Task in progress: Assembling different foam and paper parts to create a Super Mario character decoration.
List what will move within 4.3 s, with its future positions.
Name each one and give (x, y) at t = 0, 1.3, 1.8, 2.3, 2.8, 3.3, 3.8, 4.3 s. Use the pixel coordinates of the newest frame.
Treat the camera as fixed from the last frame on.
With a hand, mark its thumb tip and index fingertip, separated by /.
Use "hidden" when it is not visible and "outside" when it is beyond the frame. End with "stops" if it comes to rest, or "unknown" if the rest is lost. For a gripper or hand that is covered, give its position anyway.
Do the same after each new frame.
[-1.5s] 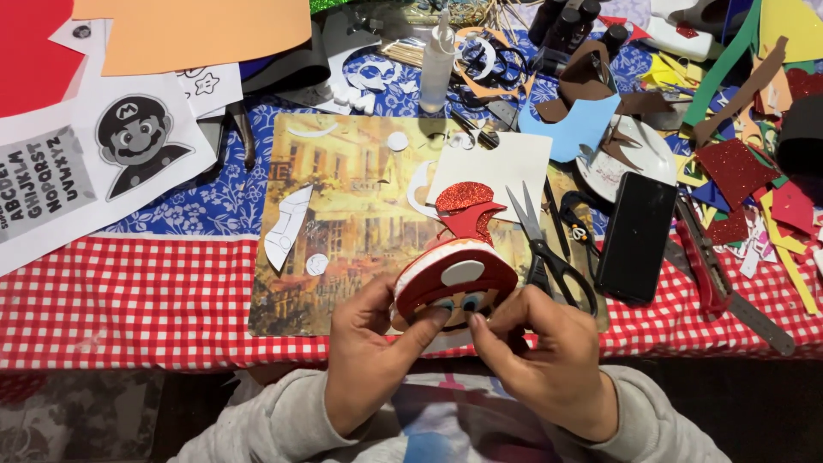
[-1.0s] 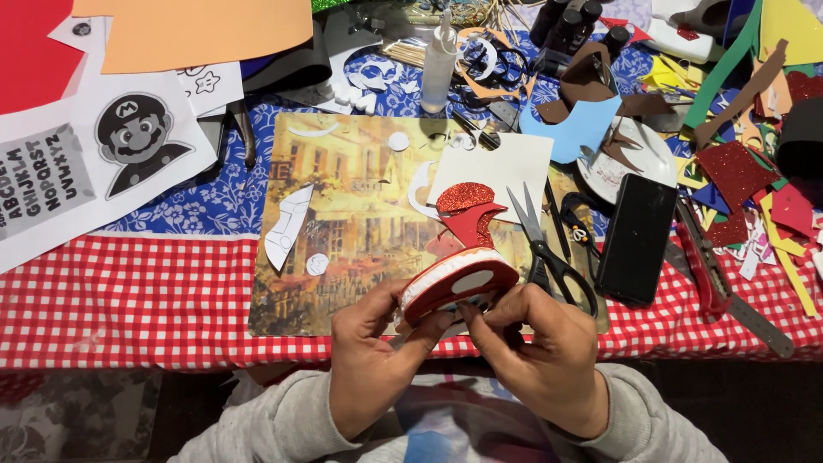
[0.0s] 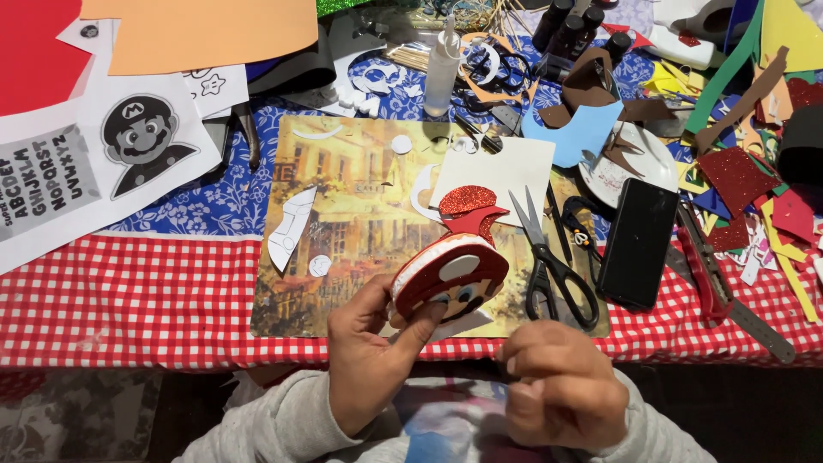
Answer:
left hand: (439, 314)/(429, 280) (437, 313)/(428, 275) (423, 296)/(425, 265) (416, 296)/(427, 267) (419, 292)/(426, 265) (418, 292)/(425, 265) (314, 276)/(320, 232) (368, 411)/(391, 301)
right hand: (509, 381)/(534, 381) (583, 347)/(588, 344) (528, 278)/(472, 283) (509, 289)/(468, 287) (504, 294)/(463, 290) (503, 289)/(466, 291) (501, 278)/(464, 286) (503, 278)/(471, 289)

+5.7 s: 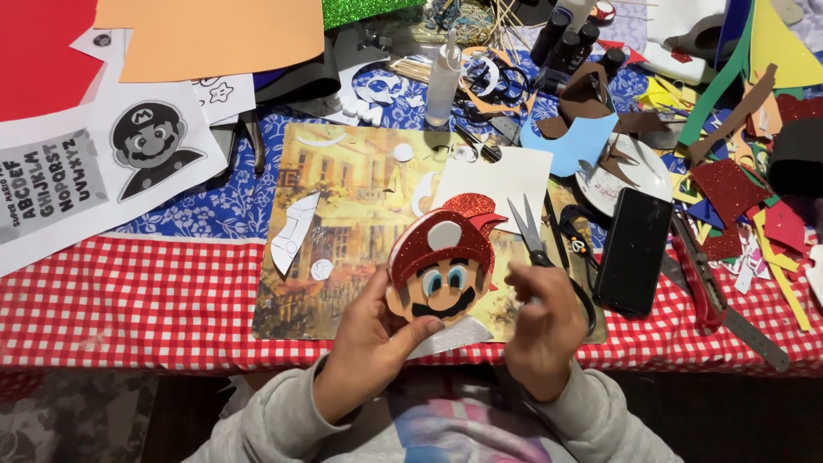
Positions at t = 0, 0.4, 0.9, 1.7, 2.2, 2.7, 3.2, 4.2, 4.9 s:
foam Mario head decoration: (441, 283) (451, 292) (448, 291) (445, 291) (448, 292) (449, 295) (437, 283) (396, 232) (382, 230)
left hand: (439, 324)/(427, 264) (441, 329)/(424, 282) (440, 327)/(422, 281) (450, 330)/(425, 275) (449, 329)/(425, 278) (450, 330)/(430, 281) (442, 327)/(418, 267) (394, 261)/(387, 217) (311, 247)/(307, 252)
right hand: (520, 293)/(510, 266) (447, 321)/(474, 308) (443, 322)/(470, 307) (473, 299)/(486, 285) (476, 297)/(490, 286) (475, 298)/(487, 295) (522, 309)/(526, 299) (582, 305)/(563, 309) (588, 315)/(571, 326)

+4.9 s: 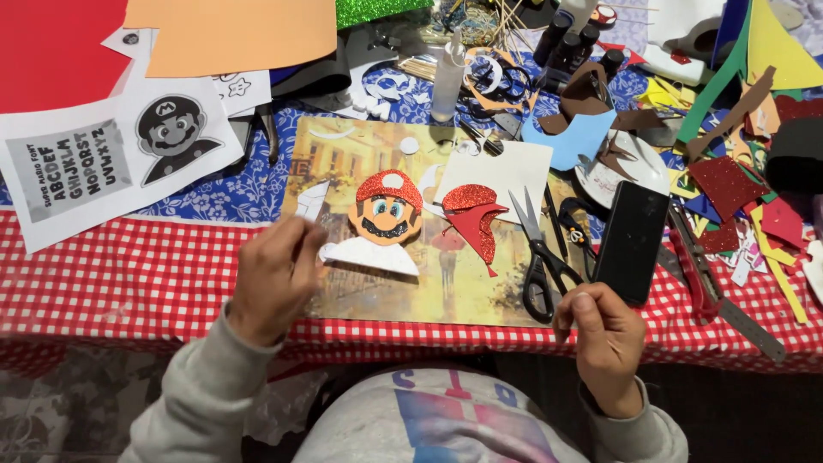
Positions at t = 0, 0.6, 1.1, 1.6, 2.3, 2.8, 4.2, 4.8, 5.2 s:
foam Mario head decoration: (383, 223) (383, 223) (383, 223) (383, 223) (383, 223) (383, 223) (383, 223) (437, 248) (439, 247)
left hand: (322, 228)/(318, 233) (389, 273)/(367, 232) (390, 273)/(369, 229) (388, 267)/(364, 223) (409, 360)/(419, 312) (531, 427)/(555, 323) (367, 242)/(332, 187) (384, 293)/(357, 271) (391, 316)/(364, 293)
right hand: (582, 298)/(566, 310) (402, 280)/(398, 244) (399, 279)/(395, 243) (449, 233)/(442, 222) (471, 276)/(428, 249) (611, 348)/(583, 231) (423, 254)/(436, 218) (457, 283)/(483, 260) (467, 299)/(498, 279)

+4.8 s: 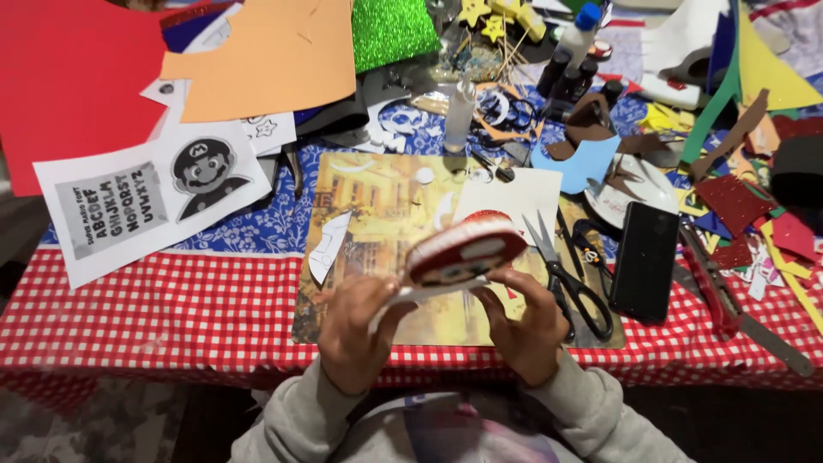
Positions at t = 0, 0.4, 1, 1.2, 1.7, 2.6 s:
foam Mario head decoration: (460, 261) (462, 260) (361, 217) (313, 205) (372, 207) (381, 207)
left hand: (412, 304)/(389, 283) (419, 324)/(396, 301) (336, 275)/(320, 252) (302, 261)/(284, 242) (349, 257)/(337, 238) (355, 254)/(344, 234)
right hand: (480, 294)/(504, 272) (490, 309)/(519, 289) (498, 295)/(511, 285) (555, 303)/(562, 298) (613, 286)/(613, 284) (654, 315)/(618, 313)

